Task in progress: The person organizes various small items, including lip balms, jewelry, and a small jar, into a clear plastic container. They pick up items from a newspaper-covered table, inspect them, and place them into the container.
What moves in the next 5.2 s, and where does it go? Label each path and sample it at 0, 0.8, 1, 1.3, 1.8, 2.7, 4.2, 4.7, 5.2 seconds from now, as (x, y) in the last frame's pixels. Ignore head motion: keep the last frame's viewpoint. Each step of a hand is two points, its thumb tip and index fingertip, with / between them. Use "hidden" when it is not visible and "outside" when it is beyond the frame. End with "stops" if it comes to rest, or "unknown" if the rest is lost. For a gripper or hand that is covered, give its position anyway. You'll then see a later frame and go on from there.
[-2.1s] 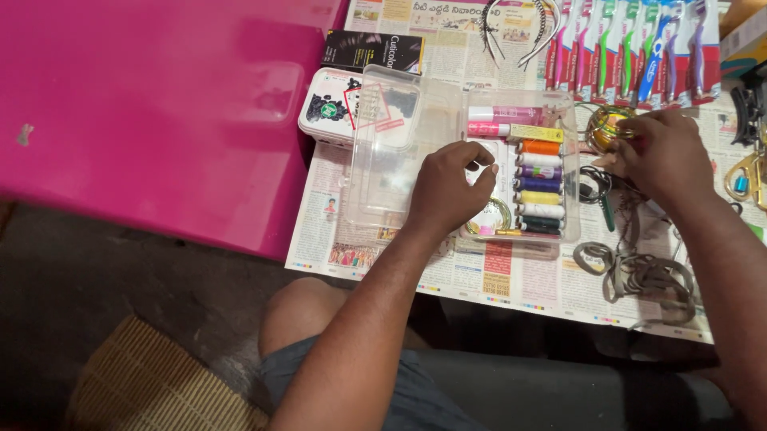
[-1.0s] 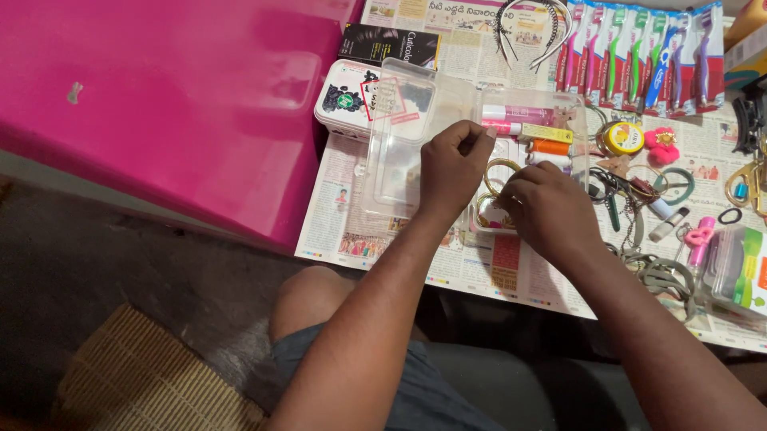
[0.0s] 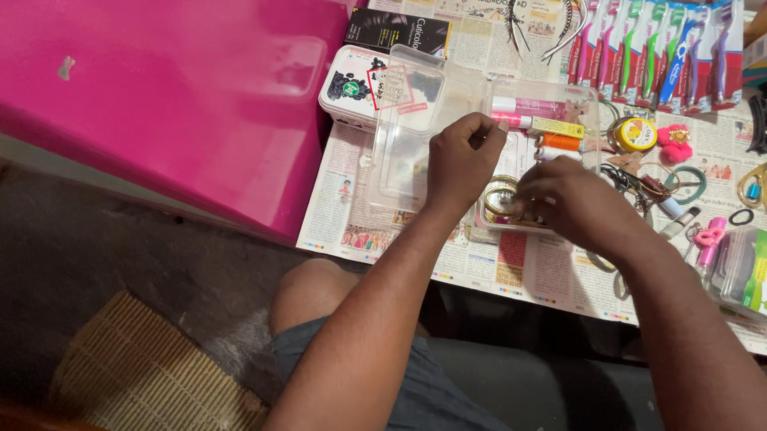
bunch of thin metal bangles: (612, 126) (612, 126) (612, 126) (612, 126) (612, 126) (624, 131) (622, 144) (650, 158) (550, 179)
left hand: (502, 129)/(495, 141) (504, 131)/(499, 140) (505, 130)/(498, 142) (516, 155)/(511, 149) (519, 193)/(501, 188) (516, 140)/(500, 155) (514, 142)/(500, 154) (536, 164)/(521, 151) (562, 212)/(558, 129)
right hand: (523, 214)/(516, 199) (515, 192)/(509, 182) (513, 197)/(507, 185) (545, 177)/(542, 163) (651, 156)/(674, 141) (644, 138)/(656, 132) (633, 150)/(652, 131) (667, 146)/(671, 132) (555, 164)/(549, 147)

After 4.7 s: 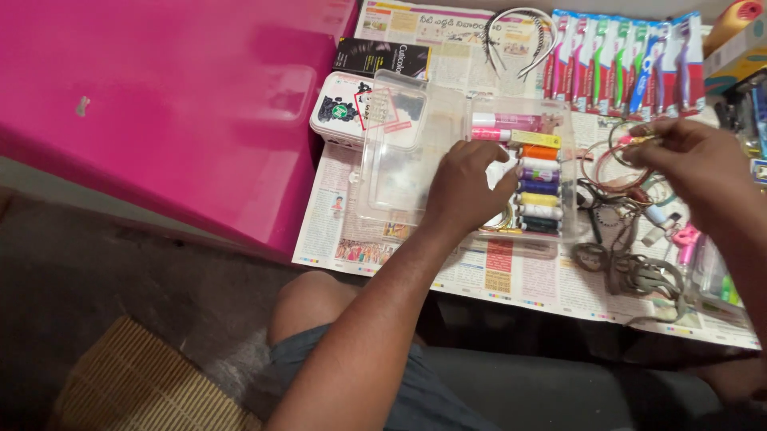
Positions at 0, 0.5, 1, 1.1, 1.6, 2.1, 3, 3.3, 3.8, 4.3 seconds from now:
bunch of thin metal bangles: (623, 162) (527, 187) (523, 169) (525, 166) (505, 197) (501, 204) (503, 212) (500, 224) stops
small round yellow jar: (682, 151) (682, 151) (682, 151) (682, 151) (682, 151) (682, 151) (682, 151) (682, 151) (710, 131) (507, 209)
left hand: (517, 173)/(502, 161) (545, 217)/(536, 139) (533, 195)/(513, 130) (524, 189)/(508, 135) (499, 200)/(487, 187) (490, 202)/(486, 193) (486, 203)/(484, 203) (488, 202)/(485, 198) (480, 186)/(502, 175) (490, 198)/(498, 191)
right hand: (641, 150)/(644, 137) (533, 172)/(528, 156) (536, 174)/(554, 150) (535, 176)/(551, 144) (517, 191)/(515, 178) (506, 196)/(506, 190) (525, 191)/(520, 174) (661, 170)/(675, 154) (673, 145)/(698, 134) (505, 232)/(505, 194)

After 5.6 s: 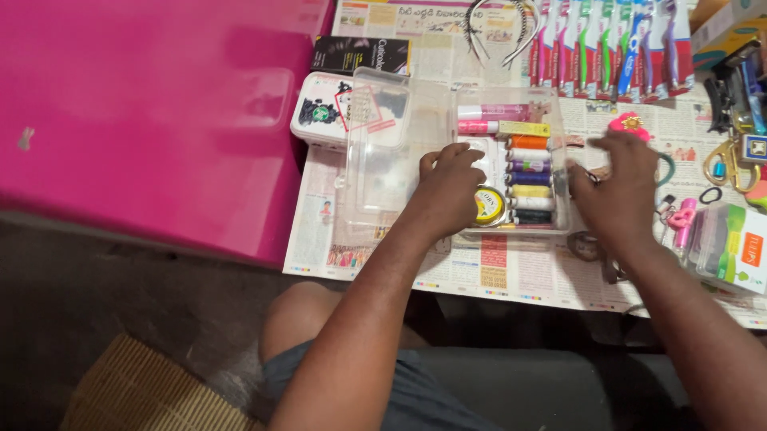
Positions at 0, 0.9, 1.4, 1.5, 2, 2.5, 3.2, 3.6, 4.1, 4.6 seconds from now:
bright pink pom-pom hair clip: (629, 127) (692, 178) (716, 184) (712, 174) (692, 160) stops
small clear vial with black cap: (664, 206) (664, 206) (664, 206) (664, 206) hidden hidden (510, 178) (497, 174) (502, 178) (502, 178)
maroon lip gloss with pale blue cap: (638, 194) (638, 194) (638, 194) (638, 194) (638, 194) (638, 194) (638, 194) (638, 194) (636, 186) (672, 194)
left hand: (463, 198)/(481, 187) (457, 174)/(470, 163) (465, 195)/(471, 182) (464, 200)/(469, 188) (465, 211)/(466, 199) (465, 201)/(463, 186) (466, 181)/(460, 166) stops
right hand: (573, 169)/(596, 147) (708, 190)/(716, 182) (742, 192)/(747, 183) (735, 187)/(741, 177) (638, 242)/(656, 204) (654, 217)/(679, 183) (512, 205)/(507, 159) (504, 200)/(507, 170) (645, 198)/(664, 178) (683, 185)/(715, 154)

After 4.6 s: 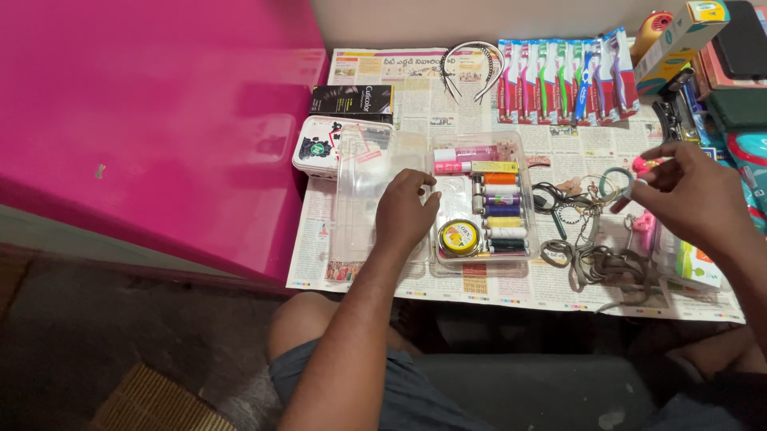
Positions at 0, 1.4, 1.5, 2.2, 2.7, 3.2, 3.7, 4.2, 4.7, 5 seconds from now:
maroon lip gloss with pale blue cap: (627, 198) (450, 186) (449, 188) (435, 181) stops
slim pink lip balm tube: (647, 232) (647, 232) (647, 232) (647, 232) (647, 232) (639, 215) (612, 180) (476, 186) (461, 182) (461, 173)
right hand: (632, 188)/(658, 159) (453, 200)/(452, 187) (450, 204)/(445, 186) (448, 181)/(447, 164) (633, 227)/(635, 185) (641, 235)/(634, 209) (614, 168)/(622, 156) (470, 162)/(478, 156) (464, 166)/(466, 159) (458, 189)/(473, 177)

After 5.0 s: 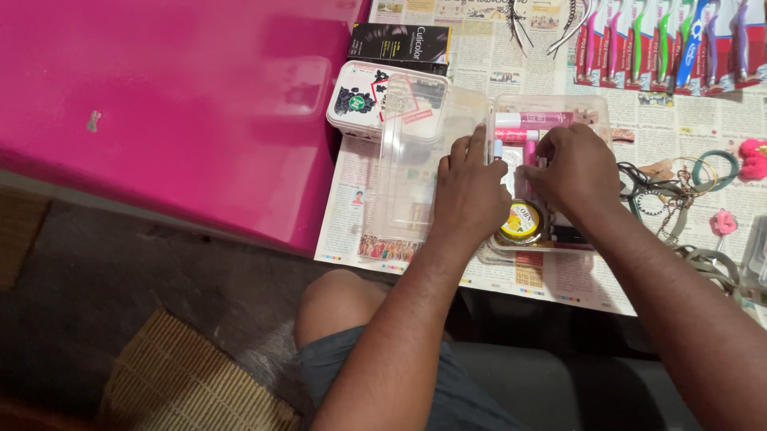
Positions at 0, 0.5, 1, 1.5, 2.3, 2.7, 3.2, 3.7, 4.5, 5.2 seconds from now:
beige decorative hair clip: (658, 170) (658, 170) (658, 170) (658, 170) (663, 140) (512, 158) (515, 158) (516, 165) (514, 161) (514, 154)
right hand: (525, 171)/(544, 159) (521, 171)/(536, 164) (742, 169)/(763, 149) (739, 189)/(760, 160) (686, 145)/(692, 142) (522, 154)/(530, 149) (528, 150)/(533, 144) (529, 151)/(526, 141) (524, 160)/(531, 152) (527, 155)/(541, 147)

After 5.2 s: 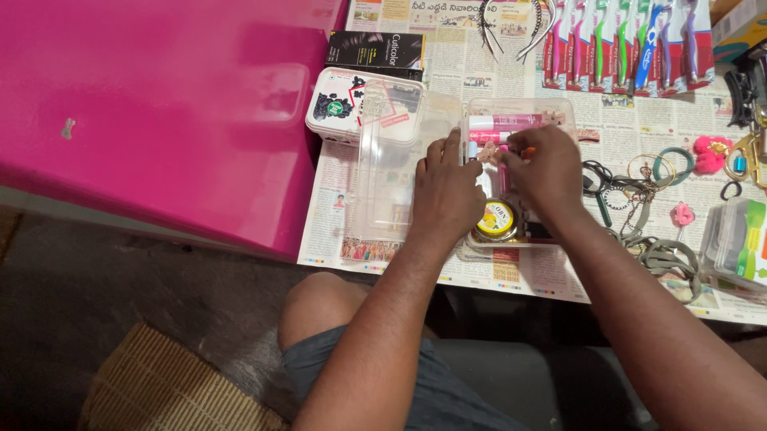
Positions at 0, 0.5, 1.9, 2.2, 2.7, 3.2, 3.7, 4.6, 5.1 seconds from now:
light pink rose hair pin: (682, 214) hidden (683, 205) outside outside outside (682, 186) (671, 192) (695, 164)
left hand: (472, 190)/(476, 172) (480, 174)/(479, 160) (480, 178)/(479, 163) (477, 184)/(476, 163) (477, 182)/(477, 164) (478, 180)/(476, 162) (477, 179)/(476, 162) (475, 182)/(472, 162) (480, 177)/(477, 160)
right hand: (501, 154)/(514, 147) (702, 168)/(722, 165) (668, 213)/(671, 206) (766, 145)/(765, 142) outside outside (683, 204)/(686, 182) (675, 201)/(679, 192) (691, 173)/(697, 175)

